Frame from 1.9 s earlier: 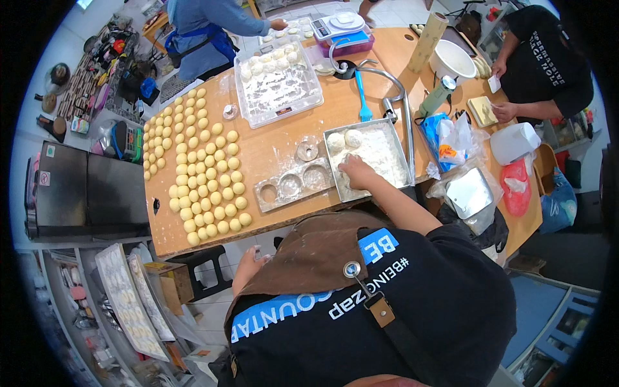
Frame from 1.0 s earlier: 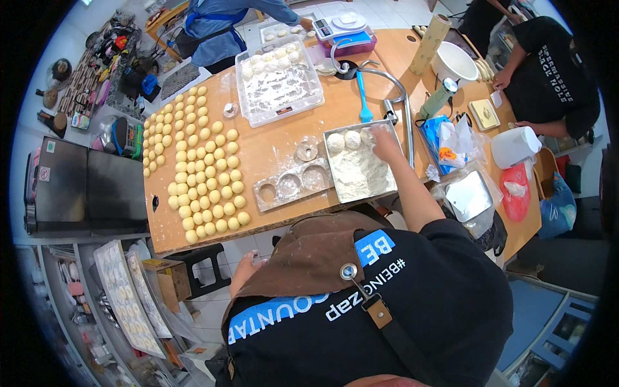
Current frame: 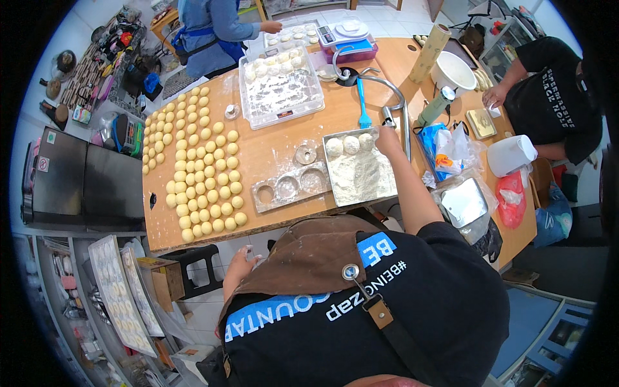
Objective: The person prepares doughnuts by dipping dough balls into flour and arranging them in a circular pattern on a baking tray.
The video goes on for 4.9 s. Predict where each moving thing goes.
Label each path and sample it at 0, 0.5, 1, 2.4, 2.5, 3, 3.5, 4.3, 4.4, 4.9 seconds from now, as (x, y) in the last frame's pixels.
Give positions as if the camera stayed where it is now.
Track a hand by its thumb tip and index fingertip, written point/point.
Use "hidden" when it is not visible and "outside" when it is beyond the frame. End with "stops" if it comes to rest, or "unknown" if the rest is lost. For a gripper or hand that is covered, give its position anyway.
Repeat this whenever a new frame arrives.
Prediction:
dough ball: (171, 200) (171, 200) (171, 200) (177, 200) (178, 200) (168, 201) (223, 167) (345, 167) stops
left hand: (260, 258)/(251, 248) (261, 265)/(252, 256) (255, 263)/(247, 254) (221, 316)/(218, 316) (221, 317)/(217, 316) (216, 309)/(211, 306) (212, 281)/(208, 273) (250, 252)/(245, 241) (254, 253)/(247, 241) (258, 262)/(251, 252)
right hand: (380, 138)/(375, 133) (365, 134)/(358, 130) (351, 132)/(346, 127) (186, 198)/(175, 196) (187, 199)/(177, 196) (176, 200)/(168, 195) (231, 173)/(229, 159) (357, 192)/(360, 177) (358, 187)/(358, 178) (355, 164)/(350, 155)

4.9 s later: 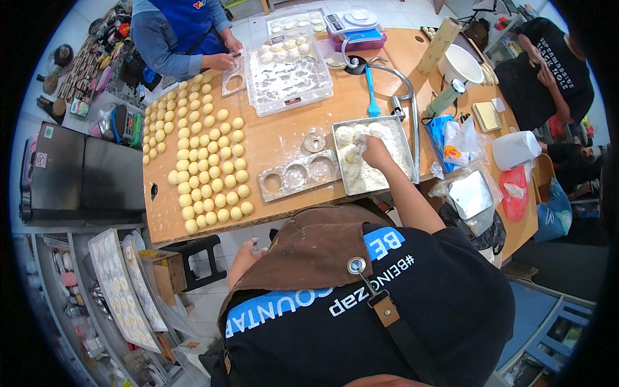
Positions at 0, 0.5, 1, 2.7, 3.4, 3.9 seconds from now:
dough ball: (352, 156) (352, 159) (388, 134) (385, 131) hidden hidden
left hand: (264, 252)/(257, 242) (267, 253)/(258, 242) (268, 256)/(261, 246) (263, 256)/(254, 247) (218, 273)/(212, 265) (239, 310)/(235, 308)
right hand: (364, 152)/(359, 144) (353, 165)/(346, 155) (389, 137)/(387, 125) (389, 138)/(390, 129) (202, 181)/(190, 176) (188, 179)/(179, 174)

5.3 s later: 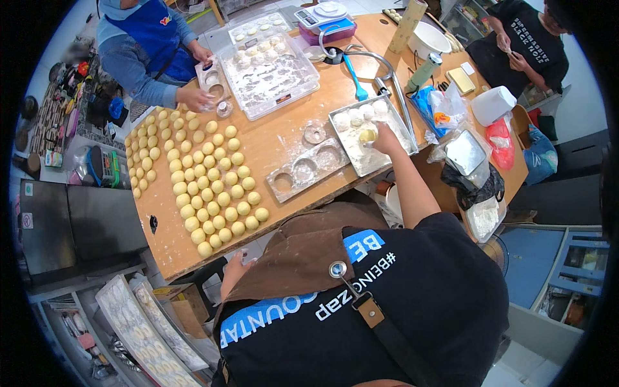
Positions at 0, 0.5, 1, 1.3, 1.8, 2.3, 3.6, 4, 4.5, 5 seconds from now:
dough ball: (368, 137) (366, 138) (366, 138) (366, 138) (382, 127) (385, 121) stops
left hand: (255, 261)/(245, 254) (285, 258)/(273, 251) (290, 258)/(278, 252) (295, 255)/(281, 250) (296, 255)/(282, 249) (294, 253)/(281, 245) (301, 258)/(286, 251) (301, 255)/(286, 248) (295, 255)/(280, 249) (296, 260)/(283, 254)
right hand: (369, 145)/(375, 126) (360, 171)/(356, 158) (374, 133)/(367, 127) (369, 134)/(366, 129) (384, 135)/(374, 128) (388, 130)/(379, 121) (355, 153)/(342, 146) (360, 166)/(350, 162) (389, 147)/(378, 144) (387, 104)/(380, 101)

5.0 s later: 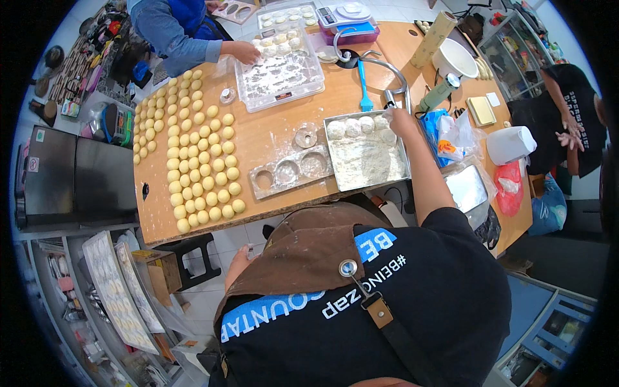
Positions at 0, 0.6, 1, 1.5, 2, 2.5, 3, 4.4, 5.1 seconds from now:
dough ball: (183, 225) (183, 225) (183, 225) (183, 225) (191, 222) (180, 234) (290, 145) (348, 153) (367, 142)
left hand: (262, 257)/(252, 248) (258, 256)/(249, 248) (256, 261)/(246, 252) (223, 267)/(215, 260) (222, 295)/(215, 291) (213, 285)/(207, 279) (213, 267)/(208, 258) (268, 257)/(258, 247) (270, 258)/(259, 248)
right hand: (392, 120)/(385, 115) (343, 122)/(337, 119) (362, 130)/(356, 120) (207, 213)/(194, 212) (198, 223)/(190, 224) (188, 234)/(178, 232) (296, 158)/(292, 135) (356, 145)/(351, 141) (369, 150)/(364, 138)

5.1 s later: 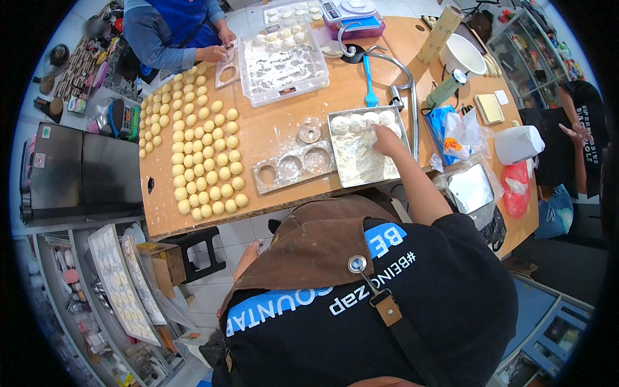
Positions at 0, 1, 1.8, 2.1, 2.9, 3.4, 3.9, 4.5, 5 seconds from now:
dough ball: (184, 207) (184, 207) (184, 207) (184, 207) (184, 207) (184, 207) (180, 207) (175, 188) (334, 149)
left hand: (272, 253)/(262, 242) (273, 248)/(263, 236) (273, 253)/(262, 242) (272, 253)/(262, 241) (254, 255)/(248, 246) (221, 267)/(215, 260) (222, 288)/(217, 283) (210, 267)/(206, 259) (220, 241)/(216, 231)
right hand: (375, 146)/(371, 134) (374, 168)/(365, 158) (375, 142)/(369, 137) (376, 154)/(373, 148) (367, 131)/(359, 122) (205, 204)/(192, 205) (195, 209)/(190, 207) (209, 189)/(200, 171) (353, 158)/(361, 137)

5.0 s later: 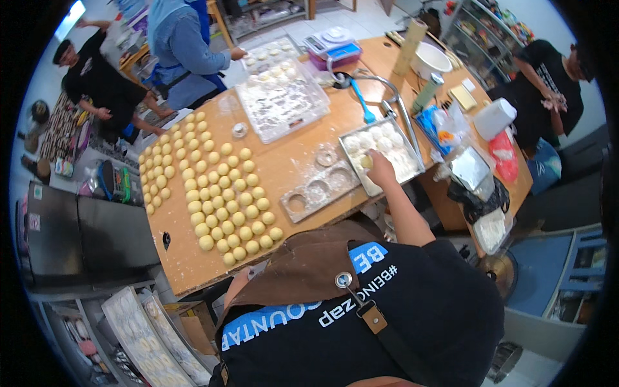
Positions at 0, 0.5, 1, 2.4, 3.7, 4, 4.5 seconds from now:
dough ball: (367, 161) (406, 140) stops
left hand: (261, 279)/(252, 270) (295, 266)/(285, 258) (305, 271)/(292, 266) unknown
right hand: (369, 172)/(371, 152) (381, 186)/(387, 167) (374, 167)/(372, 159) (375, 160)/(361, 153) (384, 173)/(377, 169) (386, 169)/(378, 160) (400, 169)/(398, 159)

